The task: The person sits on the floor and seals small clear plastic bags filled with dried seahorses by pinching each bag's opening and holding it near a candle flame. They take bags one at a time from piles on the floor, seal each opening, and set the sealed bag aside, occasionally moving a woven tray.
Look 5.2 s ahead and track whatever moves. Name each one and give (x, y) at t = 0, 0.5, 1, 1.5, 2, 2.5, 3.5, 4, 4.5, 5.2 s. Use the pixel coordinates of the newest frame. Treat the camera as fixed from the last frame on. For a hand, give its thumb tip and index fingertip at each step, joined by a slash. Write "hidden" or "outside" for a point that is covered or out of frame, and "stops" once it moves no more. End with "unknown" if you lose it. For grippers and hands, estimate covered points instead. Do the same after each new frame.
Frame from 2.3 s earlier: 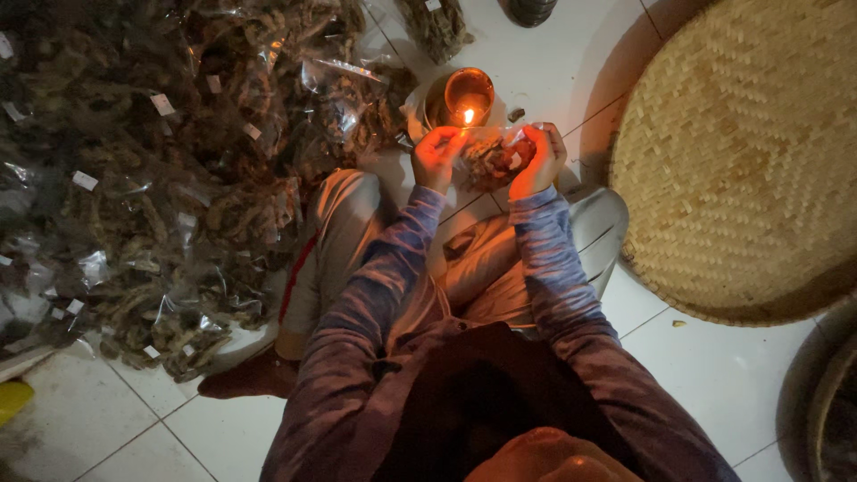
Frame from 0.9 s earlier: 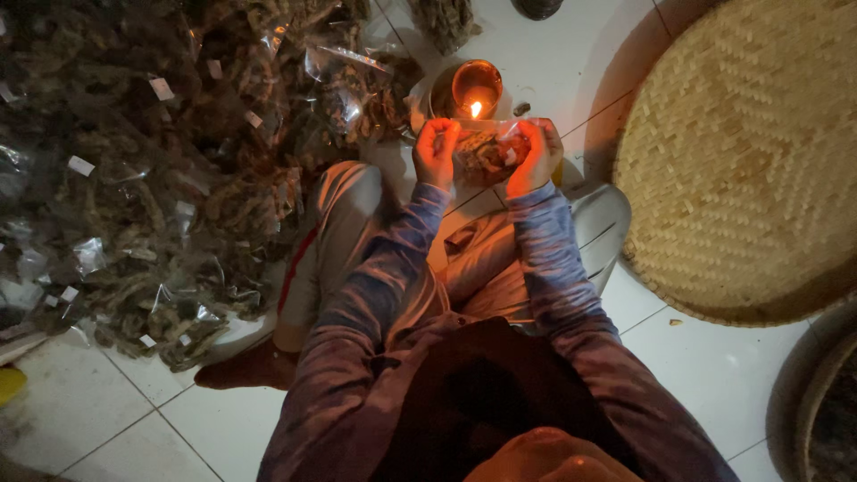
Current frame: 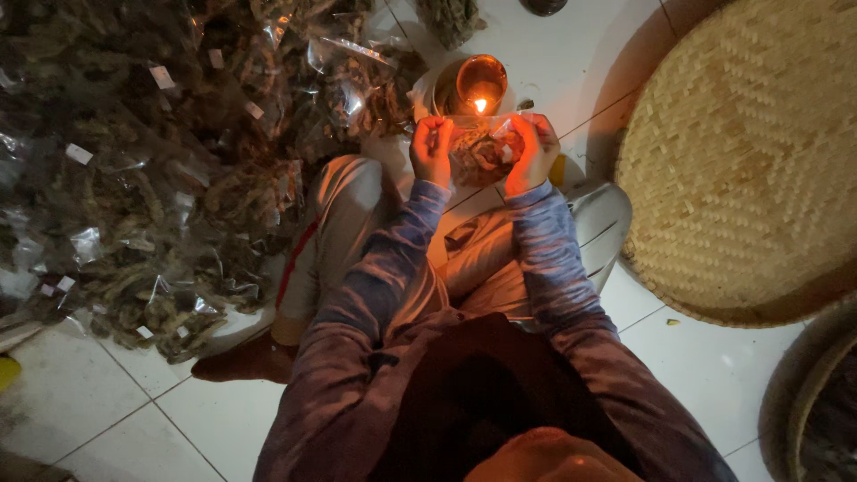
small clear bag of dried seahorses: (482, 150) (471, 180) (455, 187) (460, 198) (468, 193) (476, 192) (468, 164) (467, 163) (465, 164) (459, 167)
left hand: (447, 124)/(445, 123) (455, 167)/(450, 163) (416, 176)/(408, 171) (448, 189)/(445, 184) (436, 161)/(429, 158) (472, 167)/(467, 162) (469, 125)/(463, 121) (466, 126)/(460, 122) (459, 130)/(452, 130) (447, 134)/(444, 134)
right hand: (520, 122)/(519, 124) (497, 169)/(524, 135) (549, 168)/(552, 165) (461, 196)/(463, 182) (519, 174)/(520, 170) (502, 166)/(512, 158) (489, 122)/(515, 108) (487, 122)/(514, 105) (489, 126)/(515, 109) (485, 128)/(509, 109)

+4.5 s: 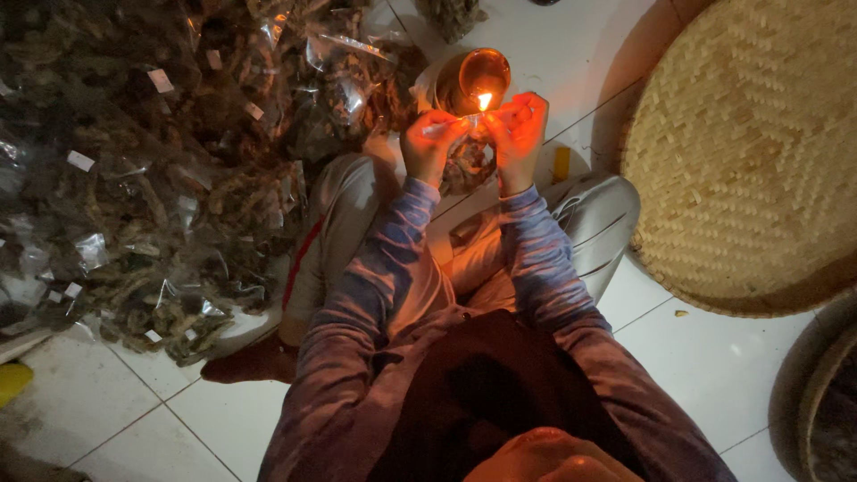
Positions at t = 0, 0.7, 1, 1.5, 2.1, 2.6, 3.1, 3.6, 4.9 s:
small clear bag of dried seahorses: (467, 158) (462, 161) (460, 160) (457, 165) (469, 171) (171, 68) hidden hidden hidden
empty round woven tray: (757, 147) (757, 147) (757, 147) (757, 147) (757, 147) (757, 147) (757, 147) (767, 150) (805, 193)
left hand: (461, 123)/(454, 124) (449, 127)/(446, 128) (443, 128)/(439, 127) (432, 128)/(431, 131) (454, 146)/(448, 145) (169, 123)/(164, 113) (97, 38)/(86, 25) (464, 178)/(464, 164) (670, 239)/(692, 199)
right hand: (491, 119)/(518, 100) (487, 121)/(512, 101) (485, 118)/(509, 99) (485, 119)/(506, 103) (529, 129)/(515, 124) (599, 124)/(599, 105) (616, 131)/(621, 119) (621, 195)/(625, 192) unknown

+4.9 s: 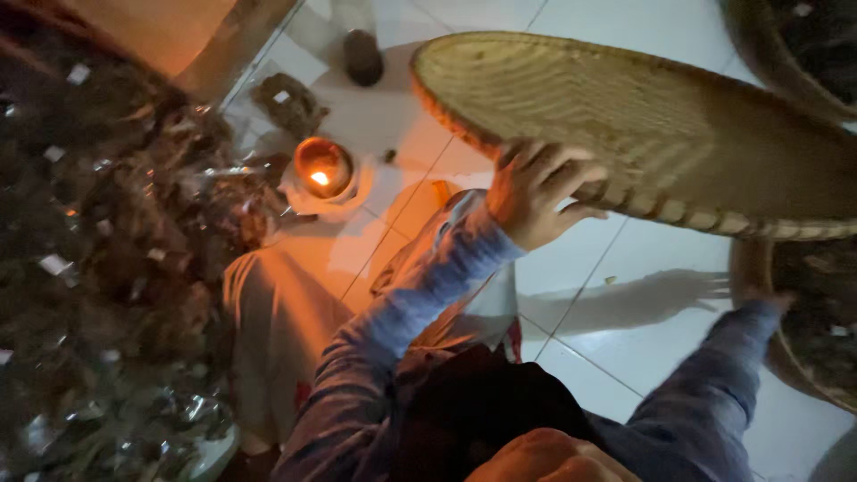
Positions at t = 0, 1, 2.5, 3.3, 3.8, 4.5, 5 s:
empty round woven tray: (663, 134) (667, 98) hidden (761, 387) stops
woven tray heaped with filled bags: hidden (756, 275) (658, 217) (658, 206) (611, 155) (618, 131) (618, 131)
small clear bag of dried seahorses: hidden hidden hidden hidden hidden (654, 135) (452, 199)
left hand: (606, 216)/(600, 176) (611, 189)/(598, 157) (532, 222)/(553, 195) (511, 208)/(506, 180) (473, 213)/(470, 184) (520, 209)/(511, 159) (470, 233)/(451, 176)

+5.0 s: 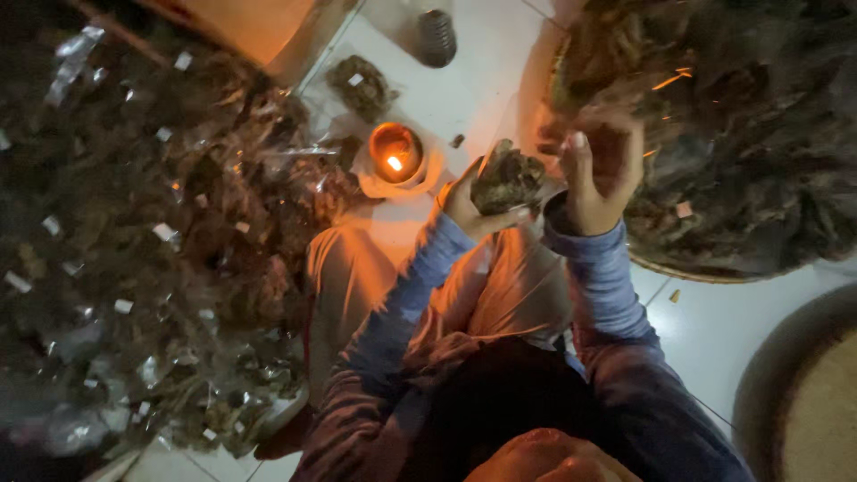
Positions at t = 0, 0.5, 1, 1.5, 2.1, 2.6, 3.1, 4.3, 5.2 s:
small clear bag of dried seahorses: (509, 181) (482, 196) (519, 181) (516, 183) (522, 189) (500, 186) (494, 214) (505, 202) (505, 212)
left hand: (525, 216)/(510, 157) (494, 225)/(487, 173) (515, 229)/(507, 179) (524, 213)/(513, 165) (518, 222)/(518, 174) (508, 203)/(498, 163) (500, 181)/(495, 166) (468, 173)/(479, 152) (478, 168)/(469, 157)
right hand: (581, 136)/(590, 120) (547, 175)/(544, 168) (528, 185)/(535, 145) (557, 146)/(554, 128) (568, 177)/(556, 144) (538, 150)/(521, 140) (502, 168)/(501, 158) (528, 143)/(518, 139) (524, 148)/(518, 156)

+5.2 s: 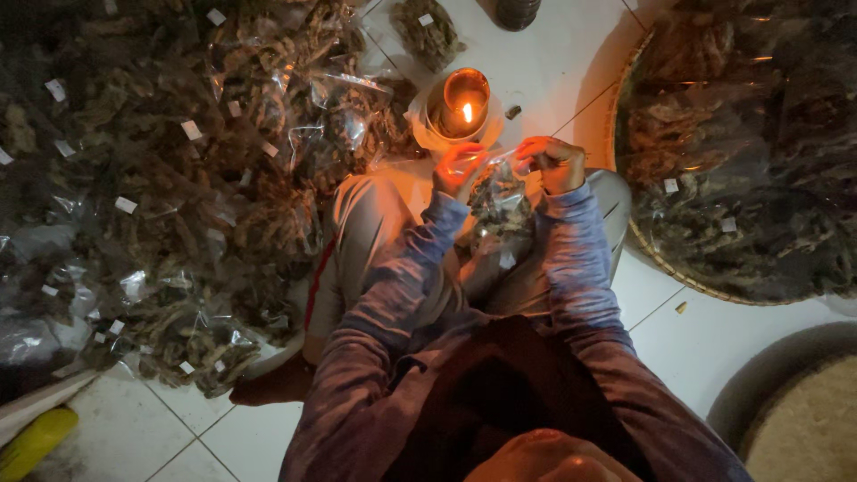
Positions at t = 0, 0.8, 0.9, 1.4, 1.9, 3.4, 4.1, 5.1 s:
small clear bag of dried seahorses: (498, 208) (481, 199) (479, 196) (466, 186) (469, 187) (463, 171) (460, 168) (455, 173)
left hand: (482, 158)/(474, 146) (473, 144)/(472, 137) (472, 142)/(471, 136) (462, 133)/(459, 131) (461, 139)/(458, 137) (449, 141)/(445, 137) (445, 144)/(442, 138) (434, 150)/(432, 145)
right hand: (531, 148)/(524, 155) (487, 144)/(486, 138) (485, 143)/(485, 139) (472, 134)/(477, 131) (475, 137)/(481, 133) (472, 132)/(476, 132) stops

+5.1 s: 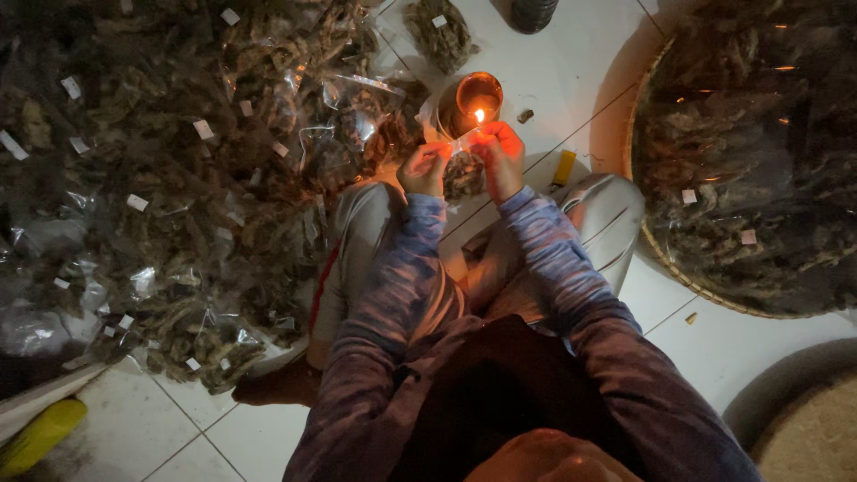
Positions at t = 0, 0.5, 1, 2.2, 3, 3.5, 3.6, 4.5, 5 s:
small clear bag of dried seahorses: (463, 173) (462, 173) (478, 172) (488, 160) (493, 159) stops
left hand: (443, 149)/(441, 144) (441, 152)/(439, 148) (476, 159)/(471, 152) (475, 134)/(470, 132) (477, 135)/(474, 130) (479, 137)/(474, 131) (478, 137)/(474, 131) (476, 138)/(470, 135) (472, 138)/(465, 136)
right hand: (483, 134)/(480, 132) (481, 136)/(479, 135) (500, 156)/(504, 134) (506, 132)/(503, 130) (516, 128)/(514, 131) (522, 127)/(519, 132) (524, 126)/(521, 132) (532, 126)/(530, 132) (530, 127)/(528, 136)

